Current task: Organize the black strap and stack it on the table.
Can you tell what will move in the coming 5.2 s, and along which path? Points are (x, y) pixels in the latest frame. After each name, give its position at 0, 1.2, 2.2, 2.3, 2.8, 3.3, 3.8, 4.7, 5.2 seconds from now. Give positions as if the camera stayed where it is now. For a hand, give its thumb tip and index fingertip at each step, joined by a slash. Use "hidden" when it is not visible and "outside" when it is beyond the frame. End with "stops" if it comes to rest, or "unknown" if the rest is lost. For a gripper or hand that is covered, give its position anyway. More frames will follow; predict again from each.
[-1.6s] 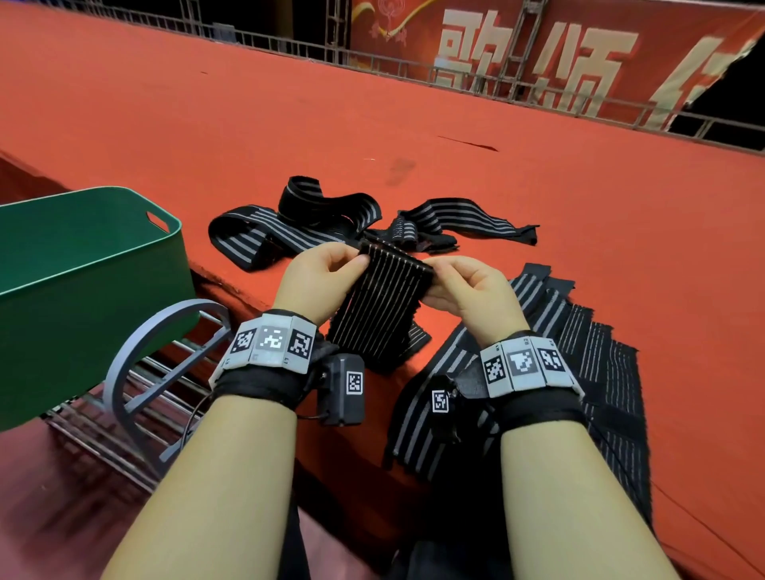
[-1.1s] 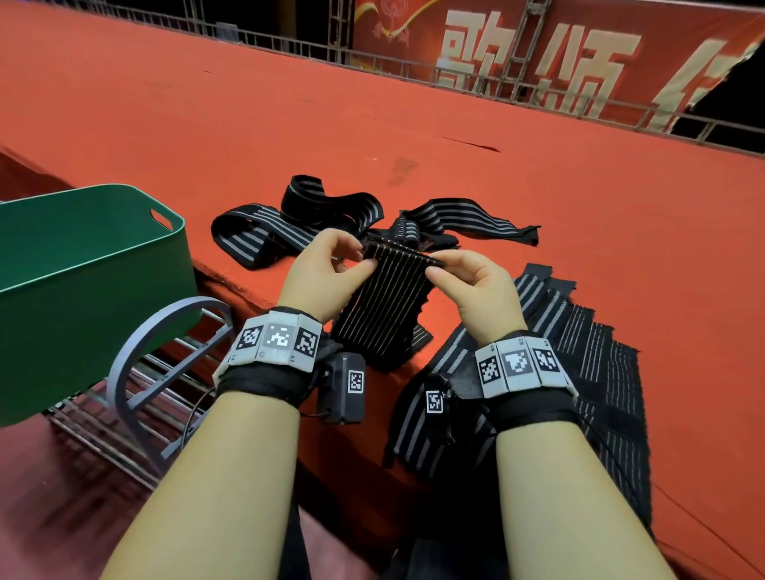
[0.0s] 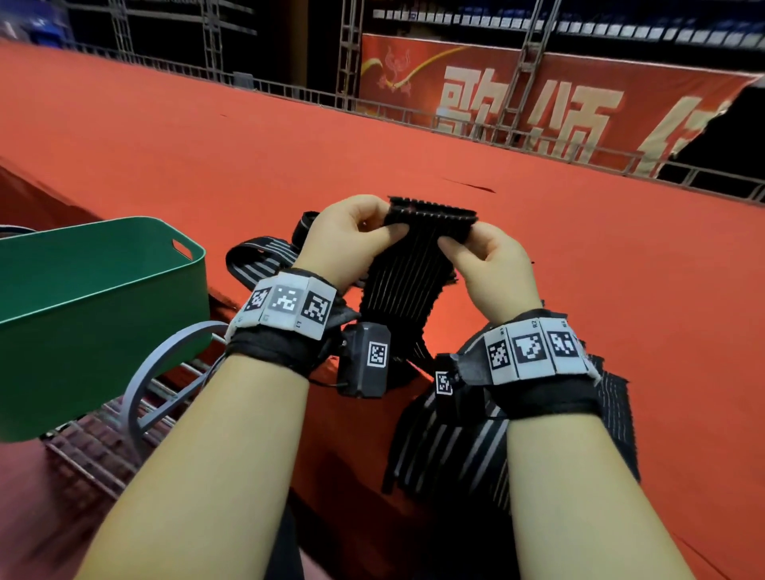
black strap with thin pinstripes: (404, 293) (384, 240) (426, 262) (430, 289) (459, 331) (462, 350) (444, 363) stops
black strap with thin pinstripes: (406, 263) (406, 263) (406, 263) (406, 263) (406, 263) (406, 263) (406, 263) (385, 265) (393, 263)
left hand: (402, 223)/(399, 228) (359, 288)/(339, 278) (389, 285)/(392, 291) (393, 311)/(395, 323) (431, 341)/(427, 350) (434, 339)/(431, 342) (380, 292)/(373, 276) (357, 279)/(359, 282) (366, 279)/(365, 277)
right hand: (442, 235)/(436, 227) (464, 112)/(455, 105) (506, 145)/(500, 141) (498, 178)/(493, 176) (514, 269)/(509, 269) (510, 304)/(512, 301) (461, 266)/(453, 267) (401, 264)/(404, 266) unknown

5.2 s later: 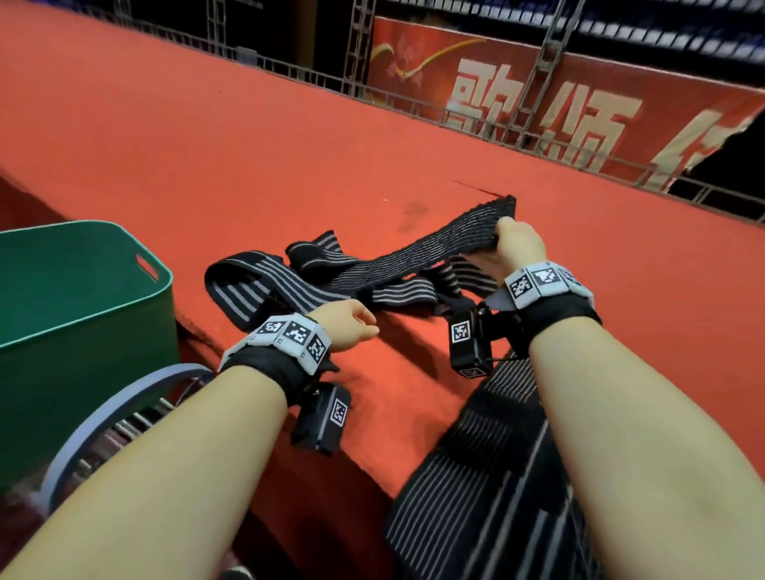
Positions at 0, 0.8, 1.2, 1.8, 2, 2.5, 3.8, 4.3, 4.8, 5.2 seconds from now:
black strap with thin pinstripes: (412, 303) (471, 335) (428, 433) (382, 480) (365, 466) (368, 450) (358, 402) (339, 392) (327, 380) (333, 390)
black strap with thin pinstripes: hidden hidden hidden hidden hidden hidden hidden hidden (307, 267) (327, 223)
black strap with wide grey stripes: (341, 265) (341, 265) (341, 265) (341, 265) (341, 265) (341, 265) (383, 248) (367, 262) stops
left hand: (378, 327)/(375, 321) (441, 285)/(414, 245) (394, 343)/(399, 353) (357, 391)/(341, 358) (329, 393)/(321, 360) (304, 333)/(310, 309) (290, 293)/(301, 280) (264, 291)/(269, 276) (264, 291)/(272, 280) (279, 286)/(288, 275)

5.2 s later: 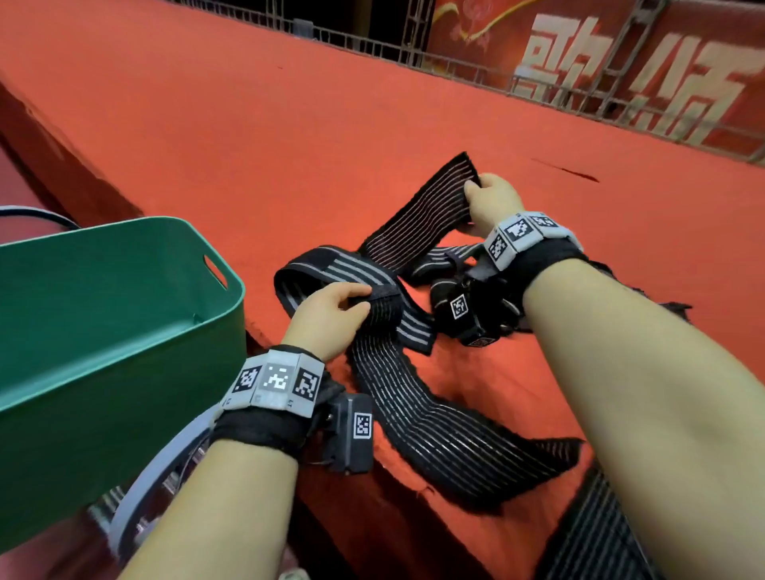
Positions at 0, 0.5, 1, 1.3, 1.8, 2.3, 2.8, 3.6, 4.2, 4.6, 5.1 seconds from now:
black strap with thin pinstripes: (430, 437) (503, 468) (506, 466) (500, 458) (514, 450) (532, 515) (471, 436) (462, 484) (476, 502) (479, 502) (463, 484)
black strap with thin pinstripes: (418, 221) (563, 224) (655, 252) (590, 282) (578, 342) (574, 388) (491, 330) (506, 354) (491, 369) (492, 369) (489, 345)
black strap with wide grey stripes: (335, 269) (335, 269) (335, 269) (335, 269) (335, 269) hidden hidden hidden hidden hidden (468, 339)
left hand: (365, 301)/(373, 286) (499, 367)/(493, 339) (451, 333)/(468, 372) (451, 325)/(464, 360) (459, 315)/(439, 314) (572, 356)/(540, 375) (495, 275)/(481, 280) (470, 327)/(469, 253) (474, 310)/(459, 309) (471, 311)/(459, 318) (448, 295)/(433, 292)
right hand: (462, 185)/(451, 188) (691, 136)/(647, 155) outside outside (727, 309)/(718, 323) (579, 311)/(572, 352) (530, 259)/(546, 259) (549, 274)/(556, 285) (507, 272)/(524, 308) (500, 297)/(511, 309) (520, 290)/(533, 285)

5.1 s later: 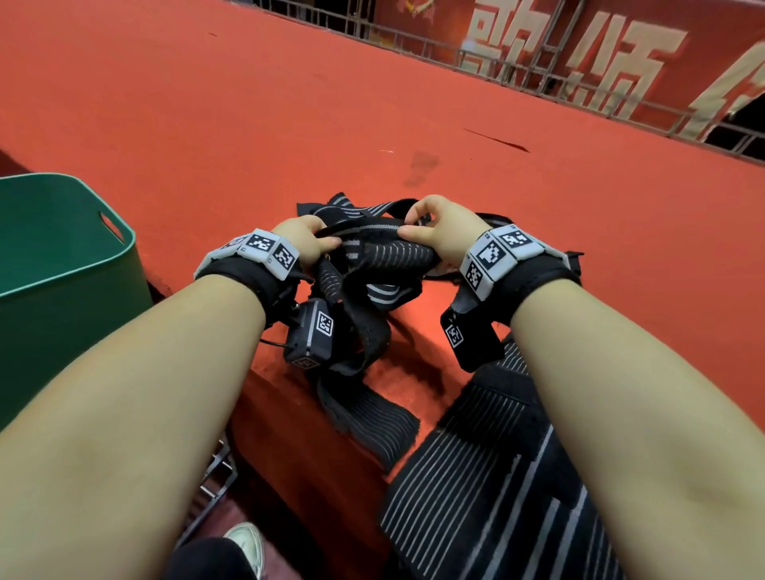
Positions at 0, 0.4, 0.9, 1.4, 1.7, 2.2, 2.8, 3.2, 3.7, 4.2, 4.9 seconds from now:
black strap with thin pinstripes: (359, 404) (358, 408) (353, 411) (348, 411) (311, 397) (311, 405) (311, 400) (313, 371) (357, 324) (384, 393) (377, 379)
black strap with thin pinstripes: (377, 281) (377, 287) (350, 297) (353, 305) (424, 336) (401, 338) (393, 343) (417, 339) (451, 359) (454, 423) (458, 403)
black strap with wide grey stripes: (382, 291) (389, 299) (376, 277) (350, 259) (350, 278) (343, 260) (337, 247) (333, 245) (330, 275) (324, 340) (324, 340)
left hand: (338, 238)/(329, 239) (336, 256)/(323, 258) (352, 249)/(334, 227) (297, 297)/(314, 282) (283, 302)/(292, 304) (346, 264)/(336, 259) (319, 246)/(303, 237) (331, 190)/(305, 206) (381, 189)/(379, 185) (408, 329)/(439, 302) (350, 310)/(360, 307)
right hand: (394, 227)/(406, 223) (391, 250)/(381, 251) (399, 253)/(398, 238) (421, 244)/(401, 233) (430, 253)/(407, 243) (378, 265)/(362, 263) (386, 258)/(376, 262) (412, 256)/(407, 249) (491, 232)/(487, 226) (447, 337)/(442, 337) (502, 335)/(511, 332)

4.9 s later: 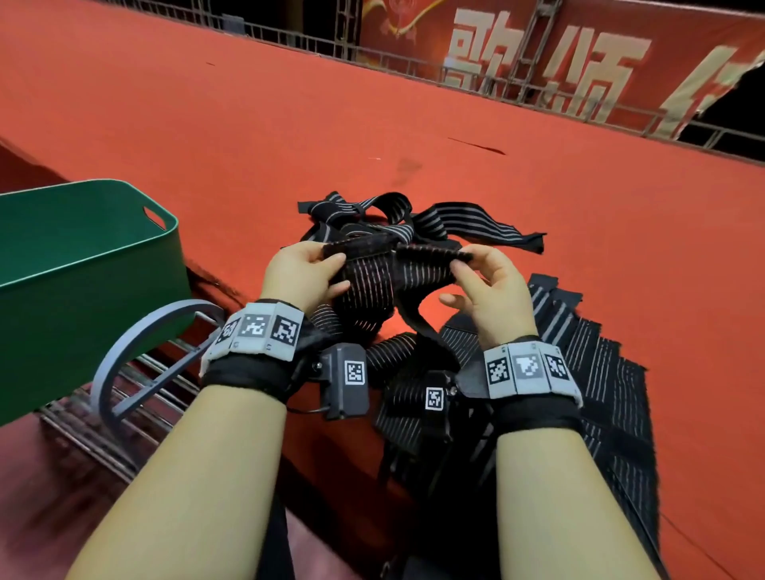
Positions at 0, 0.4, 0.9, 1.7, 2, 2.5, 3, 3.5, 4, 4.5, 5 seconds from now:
black strap with thin pinstripes: (365, 305) (396, 318) (395, 323) (368, 296) (363, 235) (406, 215) (380, 216) (407, 189) (457, 203) (455, 238) (460, 321)
black strap with thin pinstripes: (421, 311) (404, 324) (402, 329) (376, 300) (367, 237) (409, 217) (385, 219) (412, 193) (465, 208) (460, 243) (463, 324)
black strap with wide grey stripes: (329, 233) (329, 233) (329, 233) (329, 233) (329, 233) (353, 230) (310, 251) stops
left hand: (343, 255)/(350, 253) (363, 258)/(385, 261) (386, 260)/(395, 260) (351, 223)/(356, 225) (330, 257)/(336, 222) (326, 249)/(324, 253) (352, 176)/(367, 207) (390, 127)/(388, 142) (407, 122)/(411, 143) (406, 174)/(386, 187) (417, 280)/(409, 288)
right hand: (449, 262)/(451, 256) (427, 265)/(427, 259) (425, 267)/(429, 266) (406, 237)/(400, 229) (425, 152)/(418, 139) (463, 154)/(458, 147) (437, 147)/(431, 143) (471, 42)/(457, 39) (517, 6)/(494, 8) (541, 43)/(532, 41) (513, 213)/(515, 201)

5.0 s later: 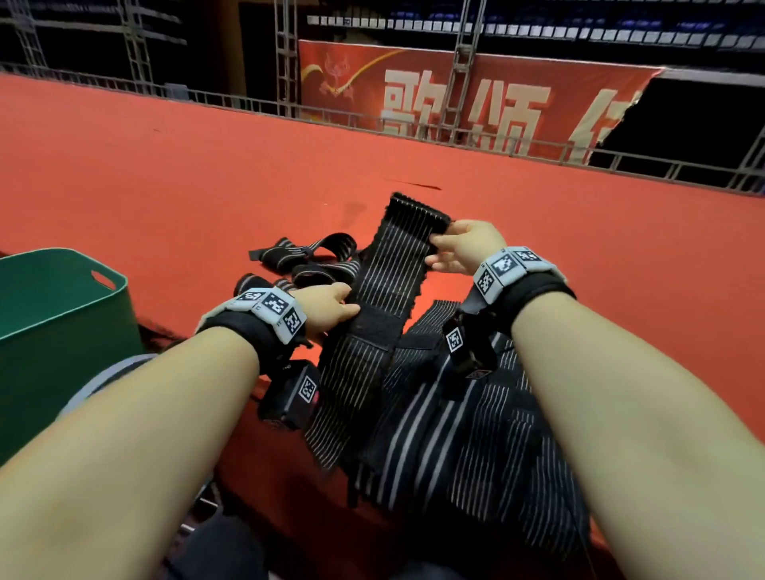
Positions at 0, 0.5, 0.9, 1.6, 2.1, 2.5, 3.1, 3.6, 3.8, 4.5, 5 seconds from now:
black strap with thin pinstripes: (374, 326) (398, 313) (401, 327) (326, 395) stops
black strap with thin pinstripes: (377, 329) (400, 315) (402, 329) (328, 397) stops
black strap with wide grey stripes: (253, 287) (253, 287) (253, 287) (253, 287) (253, 287) (255, 300) (258, 302) (278, 298) (274, 310) (275, 328) (265, 314)
left hand: (358, 306)/(352, 314) (377, 319)/(378, 317) (384, 334)/(378, 329) (371, 319)/(369, 322) (258, 323)/(254, 330) (245, 323)/(242, 326) (221, 350)/(206, 335) (252, 321)/(246, 312) (256, 323)/(266, 312) (268, 320)/(279, 316) (246, 289)/(251, 306)
right hand: (430, 242)/(431, 232) (445, 265)/(447, 258) (440, 294)/(438, 292) unknown

